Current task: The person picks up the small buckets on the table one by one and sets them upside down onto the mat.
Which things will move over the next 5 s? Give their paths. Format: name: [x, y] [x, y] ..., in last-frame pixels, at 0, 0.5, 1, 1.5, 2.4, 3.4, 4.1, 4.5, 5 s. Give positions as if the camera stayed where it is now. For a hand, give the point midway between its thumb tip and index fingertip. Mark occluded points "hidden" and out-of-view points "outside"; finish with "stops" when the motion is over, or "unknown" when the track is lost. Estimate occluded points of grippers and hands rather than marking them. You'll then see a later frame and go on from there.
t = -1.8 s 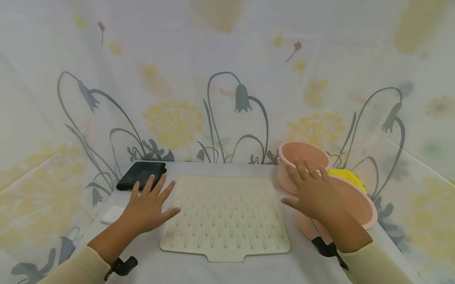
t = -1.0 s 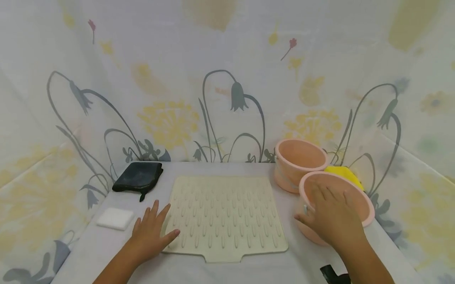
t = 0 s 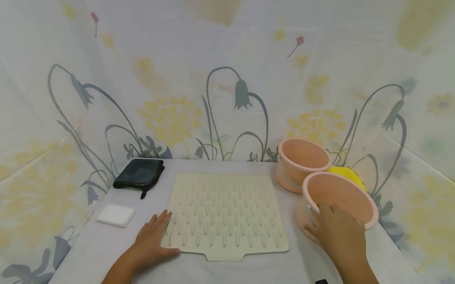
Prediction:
small pink plastic bucket: [336, 207] [336, 207] [337, 207] [335, 203] [319, 193] [289, 183] [267, 180] [260, 182] [250, 187]
right hand: [313, 221] [316, 225] [316, 224] [316, 222] [306, 214] [285, 207] [271, 207] [266, 207] [260, 209]

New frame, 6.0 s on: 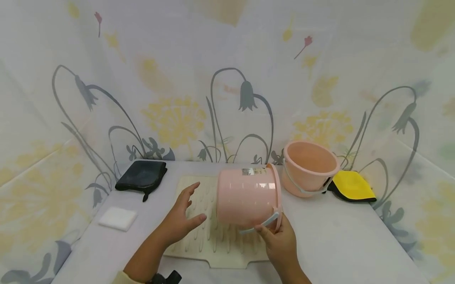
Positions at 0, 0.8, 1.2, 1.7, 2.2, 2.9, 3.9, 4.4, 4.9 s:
small pink plastic bucket: [249, 197] [244, 200] [241, 201] [238, 200] [231, 196] [208, 187] [178, 183] [160, 178] [146, 174]
left hand: [205, 196] [219, 189] [218, 190] [215, 187] [208, 183] [185, 176] [154, 172] [138, 166] [125, 158]
right hand: [261, 216] [256, 217] [254, 220] [253, 220] [271, 217] [279, 230] [283, 244] stops

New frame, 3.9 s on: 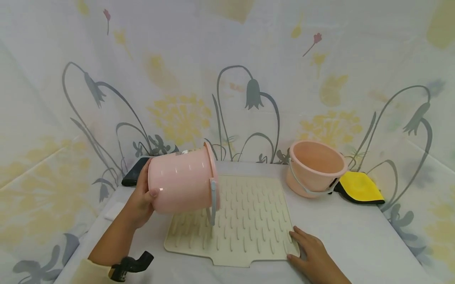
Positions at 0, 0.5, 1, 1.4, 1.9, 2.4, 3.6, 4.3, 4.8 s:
small pink plastic bucket: [183, 181] [165, 175] [152, 170] [162, 178] [179, 186] [196, 189] [208, 197] stops
left hand: [160, 169] [144, 162] [132, 154] [146, 160] [173, 167] [193, 169] [221, 179] stops

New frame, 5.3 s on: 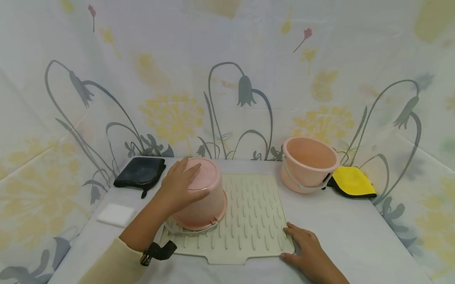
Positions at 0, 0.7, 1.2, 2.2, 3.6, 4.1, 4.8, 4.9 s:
left hand: [206, 177] [177, 198] [177, 229] [183, 236] stops

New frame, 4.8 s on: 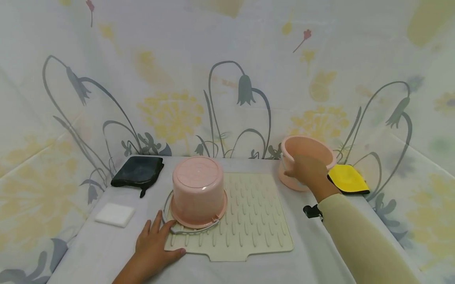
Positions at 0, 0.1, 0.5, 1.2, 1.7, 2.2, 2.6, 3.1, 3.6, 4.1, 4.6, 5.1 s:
small pink plastic bucket: [306, 163] [306, 163] [307, 162] [307, 162] [305, 164] [295, 173] [289, 180] [280, 186] [281, 190] [280, 195] [279, 198] [276, 202]
right hand: [292, 174] [292, 173] [293, 175] [296, 179] [296, 183] [290, 197] [289, 204] [289, 200] [292, 202] [295, 204] stops

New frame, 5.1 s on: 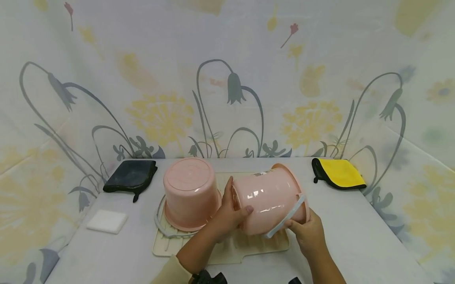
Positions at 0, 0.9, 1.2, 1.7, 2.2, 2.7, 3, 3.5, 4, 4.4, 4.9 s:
small pink plastic bucket: [270, 201] [269, 197] [267, 195] [263, 190] [256, 169] [252, 161] [251, 159] [249, 156] [243, 160] [246, 171] [251, 177]
left hand: [244, 190] [243, 188] [241, 186] [236, 180] [227, 157] [227, 144] [228, 142] [238, 139] [244, 141] [257, 155] [263, 160]
right hand: [286, 205] [292, 211] [298, 211] [304, 208] [276, 230] [275, 234] stops

